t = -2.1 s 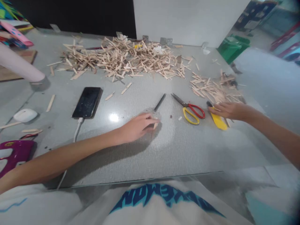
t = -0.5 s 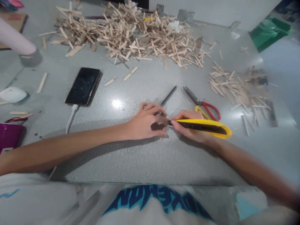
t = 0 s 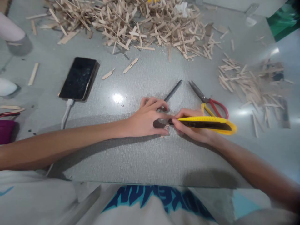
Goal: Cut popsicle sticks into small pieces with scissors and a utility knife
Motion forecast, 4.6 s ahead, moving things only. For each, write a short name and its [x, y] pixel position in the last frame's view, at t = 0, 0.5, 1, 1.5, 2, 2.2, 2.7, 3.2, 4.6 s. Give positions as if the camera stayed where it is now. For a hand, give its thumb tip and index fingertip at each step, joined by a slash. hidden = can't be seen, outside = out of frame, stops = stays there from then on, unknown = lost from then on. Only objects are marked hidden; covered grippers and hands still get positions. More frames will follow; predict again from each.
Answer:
yellow utility knife: [204, 124] [204, 124] [203, 128] [203, 128] [204, 127] [203, 130] [204, 132] [203, 129] [203, 133]

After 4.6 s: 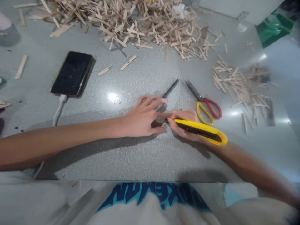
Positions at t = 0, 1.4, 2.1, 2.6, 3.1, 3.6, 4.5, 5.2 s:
yellow utility knife: [199, 129] [196, 127] [195, 125] [194, 126] [196, 122] [194, 126] [190, 114] [185, 121]
wooden popsicle stick: [164, 124] [164, 123] [164, 123] [164, 123] [163, 123] [164, 124] [161, 117] [160, 99]
left hand: [165, 129]/[168, 119] [164, 130]/[166, 120] [164, 130]/[168, 118] [164, 128]/[165, 120] [164, 131]/[167, 119] [164, 129]/[165, 121] [154, 116]/[152, 119] [161, 107]/[160, 105]
right hand: [169, 120]/[177, 126] [168, 119]/[176, 125] [167, 120]/[173, 124] [167, 120]/[176, 125] [168, 117]/[175, 123] [167, 119]/[175, 124] [188, 112]/[189, 109] [184, 128]/[178, 117]

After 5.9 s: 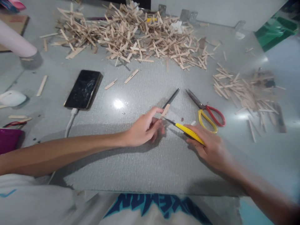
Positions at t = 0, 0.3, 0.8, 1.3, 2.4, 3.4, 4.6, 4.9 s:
yellow utility knife: [187, 131] [187, 131] [183, 131] [183, 133] [181, 131] [180, 128] [180, 127] [176, 128]
right hand: [188, 139]/[181, 127] [188, 140]/[182, 127] [189, 140]/[181, 127] [188, 142]/[181, 128] [184, 136]/[183, 127] [187, 130]/[183, 126] [183, 131]/[181, 125] [188, 131]/[182, 126]

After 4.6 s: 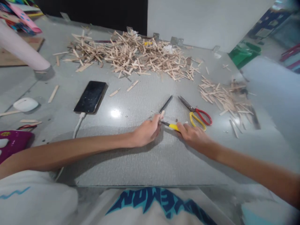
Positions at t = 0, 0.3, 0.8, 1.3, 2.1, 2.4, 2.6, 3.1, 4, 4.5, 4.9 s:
right hand: [178, 131]/[176, 126] [182, 130]/[177, 126] [175, 130]/[175, 126] [179, 128]/[184, 133] [185, 133]/[180, 128] [184, 134]/[179, 132] [184, 130]/[178, 128] [180, 130]/[178, 128] [182, 132]/[179, 127] [183, 134]/[178, 128] [180, 133]/[179, 130]

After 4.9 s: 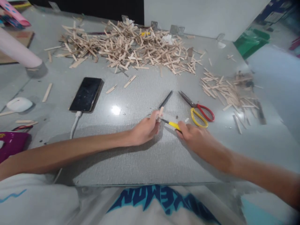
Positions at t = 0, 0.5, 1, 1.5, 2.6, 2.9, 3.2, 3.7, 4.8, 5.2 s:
yellow utility knife: [176, 126] [175, 125] [175, 125] [175, 126] [179, 122] [180, 120] [181, 120] [184, 122] [180, 125] [176, 129]
right hand: [180, 130]/[180, 127] [180, 128]/[177, 125] [186, 128]/[179, 123] [187, 128]/[181, 125] [179, 127]/[181, 128] [179, 126]/[185, 129] [179, 125]/[185, 128] [185, 127]/[186, 126] [180, 129]/[182, 126] [185, 130]/[183, 131]

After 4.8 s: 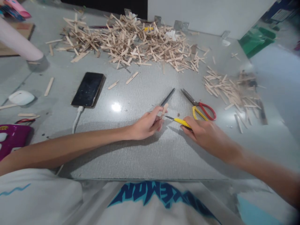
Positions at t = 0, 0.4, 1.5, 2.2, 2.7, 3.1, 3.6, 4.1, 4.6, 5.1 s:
wooden popsicle stick: [164, 111] [165, 114] [165, 115] [166, 114] [167, 116] [166, 114] [165, 113] [167, 117] [166, 120] [166, 116]
left hand: [163, 121]/[166, 116] [162, 124]/[165, 118] [163, 124]/[168, 118] [164, 123]/[168, 117] [163, 125]/[168, 120] [164, 123]/[168, 119] [163, 121]/[168, 116] [163, 125]/[170, 119] [163, 127]/[171, 122] [164, 125]/[169, 119]
right hand: [182, 127]/[183, 124] [186, 128]/[184, 128] [180, 124]/[189, 128] [181, 123]/[190, 126] [182, 126]/[190, 130] [180, 126]/[190, 128] [182, 123]/[186, 127] [183, 126]/[188, 129] [183, 127]/[196, 127] [180, 126]/[192, 127]

